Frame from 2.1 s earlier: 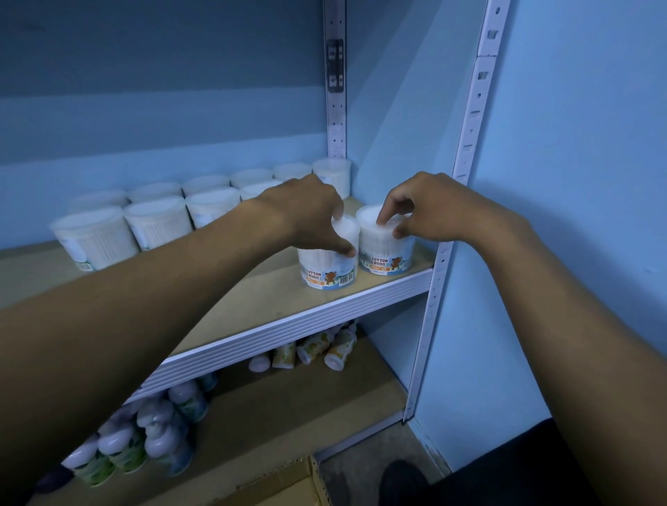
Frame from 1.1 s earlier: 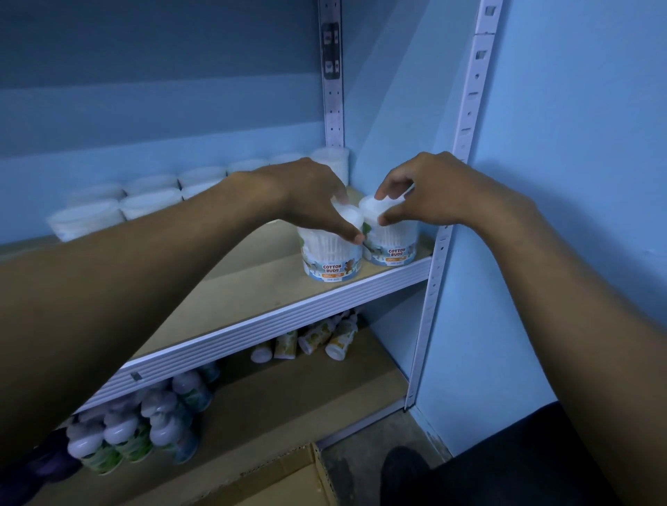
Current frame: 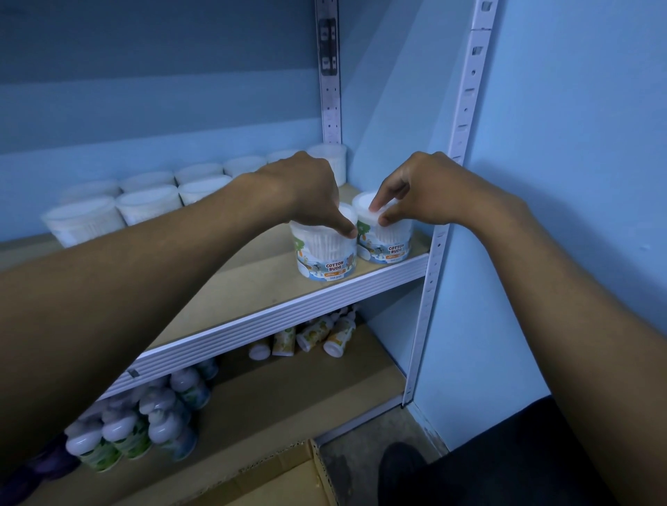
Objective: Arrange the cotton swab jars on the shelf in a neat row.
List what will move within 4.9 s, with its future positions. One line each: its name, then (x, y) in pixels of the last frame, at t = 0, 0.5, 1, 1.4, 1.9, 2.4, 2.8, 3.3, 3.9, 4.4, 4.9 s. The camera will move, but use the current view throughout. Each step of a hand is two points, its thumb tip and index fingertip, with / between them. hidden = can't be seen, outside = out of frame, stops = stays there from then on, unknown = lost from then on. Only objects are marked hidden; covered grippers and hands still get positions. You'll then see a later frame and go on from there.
clear cotton swab jar: (384, 228) (382, 229) (356, 243) stops
clear cotton swab jar: (251, 190) (251, 190) (251, 190) (251, 190) (259, 197) (262, 200) (264, 206) (254, 229) (250, 256) (247, 265) (250, 265)
clear cotton swab jar: (205, 191) (205, 191) (205, 191) (205, 191) (204, 205) (208, 208) (206, 216) (188, 244) (175, 273) (169, 281) (171, 282)
left hand: (362, 232)/(330, 212) (360, 227)/(328, 205) (258, 214)/(244, 192) (192, 221)/(188, 185) (214, 208)/(209, 173) (221, 209)/(220, 178) (220, 219)/(220, 185) (204, 245)/(205, 204) (201, 281)/(193, 232) (192, 280)/(185, 230) (185, 275)/(192, 236)
right hand: (380, 220)/(372, 205) (379, 220)/(373, 201) (302, 193)/(299, 181) (237, 198)/(234, 181) (235, 199)/(244, 177) (240, 198)/(247, 176) (239, 205)/(246, 178) (224, 225)/(233, 196) (219, 250)/(220, 227) (212, 260)/(221, 230) (219, 265)/(227, 238)

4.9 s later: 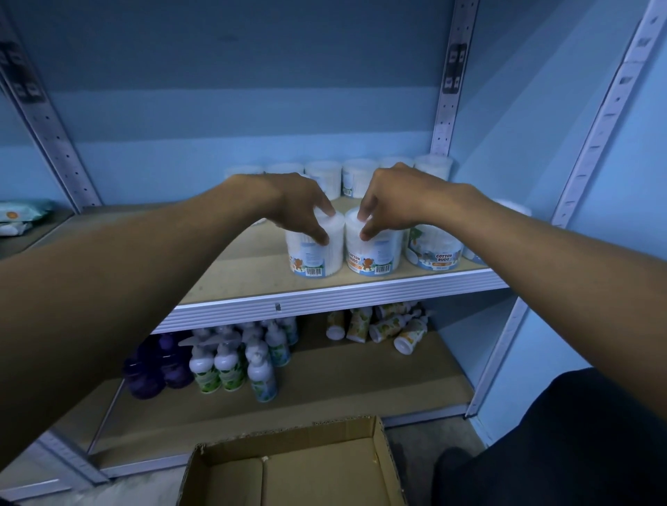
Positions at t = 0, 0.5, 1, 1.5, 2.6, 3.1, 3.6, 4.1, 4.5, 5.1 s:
clear cotton swab jar: (292, 206) (292, 206) (292, 206) (292, 206) (292, 206) (292, 206) (292, 206) (289, 199) (290, 203) (280, 219)
clear cotton swab jar: (248, 186) (248, 186) (248, 186) (248, 186) (248, 186) (248, 186) (248, 186) (242, 200) (240, 203) (221, 220)
left hand: (332, 239)/(333, 213) (343, 235)/(332, 206) (349, 238)/(333, 217) (346, 242)/(342, 213) (346, 243)/(331, 219) (334, 212)/(314, 210) (254, 212)/(254, 181) (261, 204)/(258, 180) (254, 193)/(255, 180) (241, 208)/(243, 192)
right hand: (357, 237)/(361, 218) (357, 232)/(363, 210) (374, 234)/(367, 217) (369, 234)/(362, 217) (370, 233)/(365, 217) (349, 207)/(353, 201) (291, 194)/(292, 173) (273, 197)/(278, 177) (277, 200)/(277, 181) (266, 214)/(262, 192)

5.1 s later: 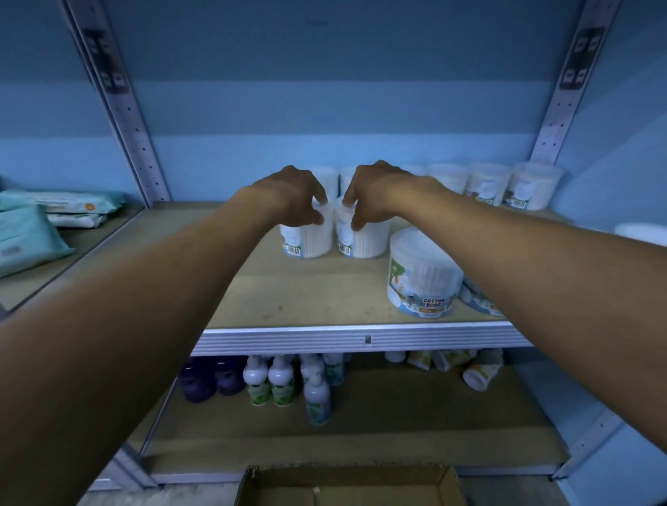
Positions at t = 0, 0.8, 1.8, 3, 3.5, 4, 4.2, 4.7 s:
clear cotton swab jar: (363, 230) (352, 267) (345, 277) (347, 276) (350, 277) (352, 275) stops
clear cotton swab jar: (306, 230) (285, 261) (270, 273) (272, 276) (275, 277) stops
left hand: (324, 216)/(325, 197) (308, 248)/(306, 224) (269, 267)/(295, 233) (290, 266)/(288, 234) (287, 265)/(299, 233) (298, 266)/(297, 237) (296, 264)/(294, 236) (377, 219)/(372, 182)
right hand: (352, 225)/(346, 198) (326, 261)/(326, 229) (322, 265)/(327, 237) (345, 269)/(332, 246) (335, 266)/(328, 247) (339, 267)/(328, 248) (336, 266)/(327, 248) (425, 211)/(424, 191)

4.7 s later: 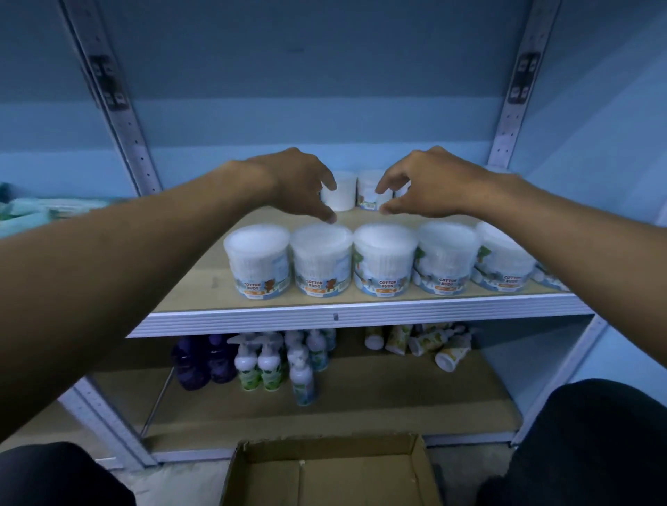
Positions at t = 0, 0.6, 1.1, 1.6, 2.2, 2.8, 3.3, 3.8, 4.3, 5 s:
clear cotton swab jar: (488, 187) (488, 187) (487, 187) (486, 192) (491, 198) (499, 210) stops
clear cotton swab jar: (449, 187) (449, 187) (452, 183) (448, 190) (450, 195) (456, 206) stops
left hand: (338, 217)/(336, 187) (426, 200)/(424, 171) (461, 186)/(459, 161) (462, 190)/(462, 167) (467, 192)/(468, 169) (479, 205)/(474, 180) (478, 197)/(473, 179) (480, 194)/(466, 171) (486, 199)/(458, 188) (482, 202)/(468, 186)
right hand: (378, 210)/(379, 194) (468, 197)/(470, 182) (489, 181)/(492, 156) (475, 184)/(476, 162) (485, 186)/(481, 170) (495, 200)/(490, 180) (490, 199)/(497, 188) (489, 186)/(500, 173) (503, 197)/(505, 192) (493, 193)/(488, 184)

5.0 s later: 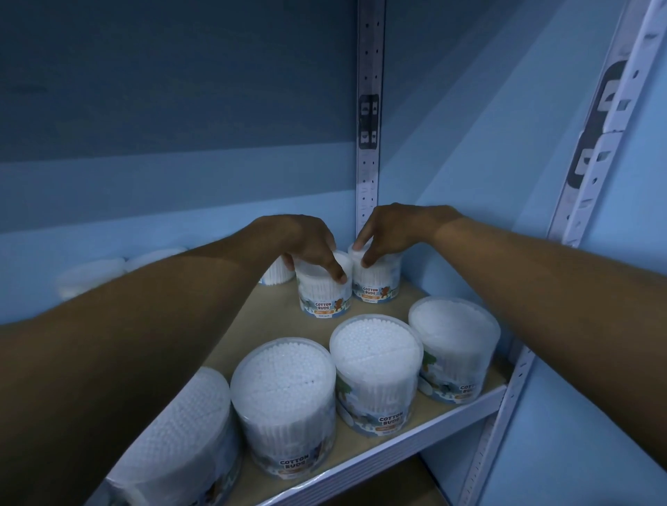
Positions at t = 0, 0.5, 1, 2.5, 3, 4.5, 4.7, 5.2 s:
clear cotton swab jar: (375, 273) (377, 275) (379, 278) (400, 293) (401, 293) hidden hidden hidden
clear cotton swab jar: (324, 286) (325, 288) (325, 292) (335, 307) (337, 308) (327, 312) stops
clear cotton swab jar: (275, 269) (275, 269) (275, 269) (275, 269) (275, 269) (257, 261) (258, 263) (260, 271)
clear cotton swab jar: (216, 252) (216, 252) (216, 252) (216, 252) (216, 252) (218, 270) (219, 270) (218, 276)
left hand: (347, 278)/(332, 252) (359, 274)/(334, 245) (359, 278)/(331, 254) (380, 301)/(349, 274) (383, 300)/(348, 275) (238, 269)/(232, 235) (235, 268)/(232, 235) (236, 276)/(232, 240)
right hand: (360, 262)/(355, 246) (352, 258)/(352, 243) (364, 267)/(355, 253) (388, 299)/(377, 280) (386, 296)/(378, 278) (247, 251)/(247, 226) (245, 252)/(242, 232) (253, 262)/(249, 242)

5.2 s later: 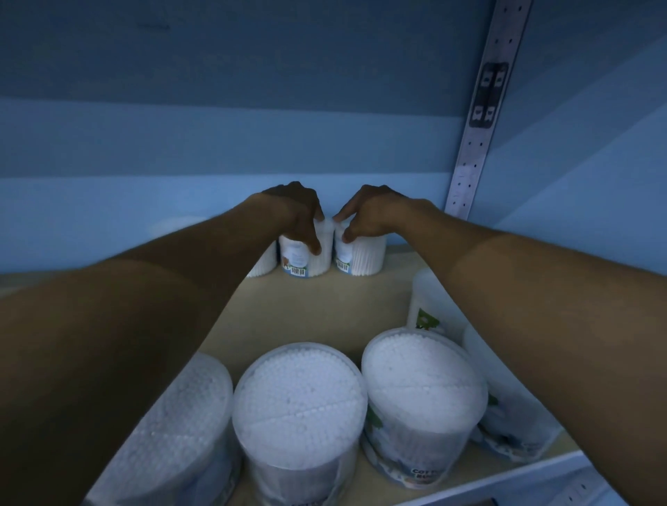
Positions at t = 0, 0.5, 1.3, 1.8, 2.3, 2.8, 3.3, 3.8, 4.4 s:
clear cotton swab jar: (360, 248) (364, 269) (355, 288) (355, 292) stops
clear cotton swab jar: (305, 248) (302, 271) (281, 298) stops
left hand: (325, 251)/(320, 212) (322, 274)/(317, 231) (311, 293)/(300, 239) (309, 287)/(291, 251) (303, 287)/(290, 249) (315, 283)/(280, 251) (307, 289)/(299, 247) (316, 280)/(293, 245) (324, 283)/(282, 255)
right hand: (341, 238)/(336, 216) (342, 263)/(338, 241) (326, 274)/(334, 231) (334, 281)/(343, 257) (329, 277)/(348, 246) (352, 286)/(334, 259) (337, 287)/(331, 257) (332, 283)/(323, 252) (338, 285)/(322, 253)

